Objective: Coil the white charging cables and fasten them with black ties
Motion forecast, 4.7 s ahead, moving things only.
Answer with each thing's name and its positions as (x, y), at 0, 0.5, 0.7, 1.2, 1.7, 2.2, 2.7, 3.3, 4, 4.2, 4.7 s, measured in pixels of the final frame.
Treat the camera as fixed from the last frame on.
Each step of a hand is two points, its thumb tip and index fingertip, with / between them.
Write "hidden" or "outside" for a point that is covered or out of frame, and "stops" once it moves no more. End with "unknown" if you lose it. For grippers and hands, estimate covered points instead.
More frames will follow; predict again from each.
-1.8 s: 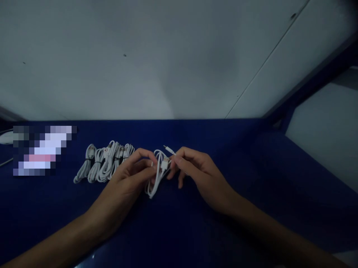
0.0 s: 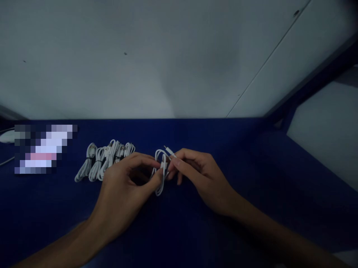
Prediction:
white charging cable: (161, 171) (160, 174) (162, 174) (162, 176) (162, 181) (165, 175) (165, 178) (166, 176) (163, 174) stops
left hand: (167, 169)/(162, 167) (162, 172)/(167, 173) (163, 173)/(171, 180) (165, 172)/(171, 193) (165, 171)/(175, 187) (149, 163)/(158, 177) (157, 158)/(154, 180) (161, 156)/(172, 165) (155, 155)/(167, 163) (158, 153)/(167, 170) (161, 156)/(170, 175)
right hand: (172, 160)/(167, 173) (169, 163)/(161, 171) (170, 160)/(162, 171) (167, 164)/(158, 174) (166, 163)/(154, 167) (172, 154)/(161, 157) (175, 153)/(168, 164) (178, 151)/(174, 163) (174, 155)/(179, 177) (173, 156)/(178, 177) (172, 160)/(175, 180)

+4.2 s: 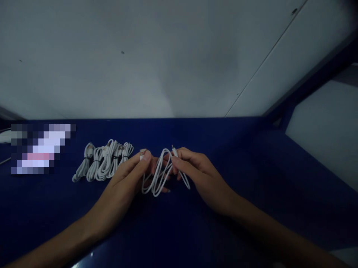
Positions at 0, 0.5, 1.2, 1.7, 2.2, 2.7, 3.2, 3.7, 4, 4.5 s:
white charging cable: (161, 173) (160, 175) (159, 177) (159, 177) (159, 179) (159, 180) (159, 182) (158, 181) (160, 179) (165, 175)
left hand: (155, 152)/(165, 169) (159, 156)/(168, 175) (158, 157)/(169, 173) (160, 160)/(170, 173) (161, 160)/(171, 176) (165, 161)/(171, 180) (169, 167)/(163, 186) (162, 164)/(166, 173) (156, 163)/(166, 164) (159, 163)/(172, 157)
right hand: (170, 155)/(175, 176) (169, 159)/(173, 179) (168, 162)/(167, 179) (165, 164)/(166, 179) (164, 165)/(166, 181) (162, 166)/(168, 183) (163, 169)/(166, 186) (166, 165)/(165, 181) (169, 159)/(174, 179) (178, 143)/(182, 170)

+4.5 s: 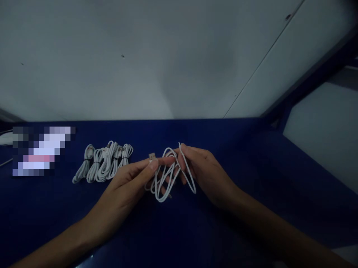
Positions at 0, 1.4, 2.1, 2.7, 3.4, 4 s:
white charging cable: (166, 176) (160, 169) (159, 165) (157, 167) (162, 168) (161, 168)
left hand: (159, 163)/(172, 157) (157, 156)/(168, 159) (153, 154)/(163, 152) (153, 154)/(163, 151) (158, 159)/(171, 157) (158, 157)/(170, 160)
right hand: (178, 144)/(182, 171) (169, 154)/(162, 171) (173, 149)/(165, 158) (169, 155)/(164, 169) (174, 149)/(167, 164) (169, 154)/(160, 167)

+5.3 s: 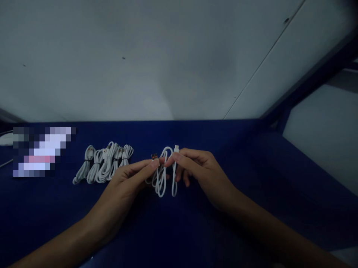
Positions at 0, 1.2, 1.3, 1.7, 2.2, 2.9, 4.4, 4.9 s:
left hand: (159, 162)/(172, 161) (158, 163)/(168, 158) (159, 164)/(169, 159) (162, 163)/(172, 158) (163, 165)/(171, 162) (161, 163)/(170, 164) (161, 159)/(166, 175) (162, 160)/(167, 175)
right hand: (171, 154)/(164, 167) (172, 154)/(164, 164) (171, 155)/(164, 164) (171, 157)/(164, 168) (167, 161)/(163, 173) (166, 166)/(167, 180) (166, 171)/(170, 184) (165, 172)/(168, 184)

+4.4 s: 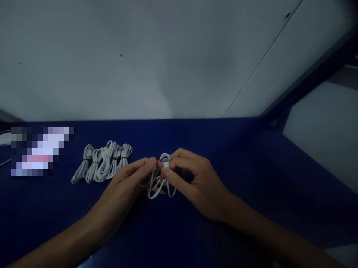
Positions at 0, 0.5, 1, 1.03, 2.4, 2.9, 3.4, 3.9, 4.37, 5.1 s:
left hand: (159, 158)/(164, 174) (160, 159)/(165, 174) (160, 161)/(164, 173) (160, 161)/(164, 173) (162, 169)/(168, 170) (162, 169)/(169, 168) (163, 168)/(169, 165) (164, 169)/(170, 167) (164, 169)/(170, 167) (167, 169)/(171, 170)

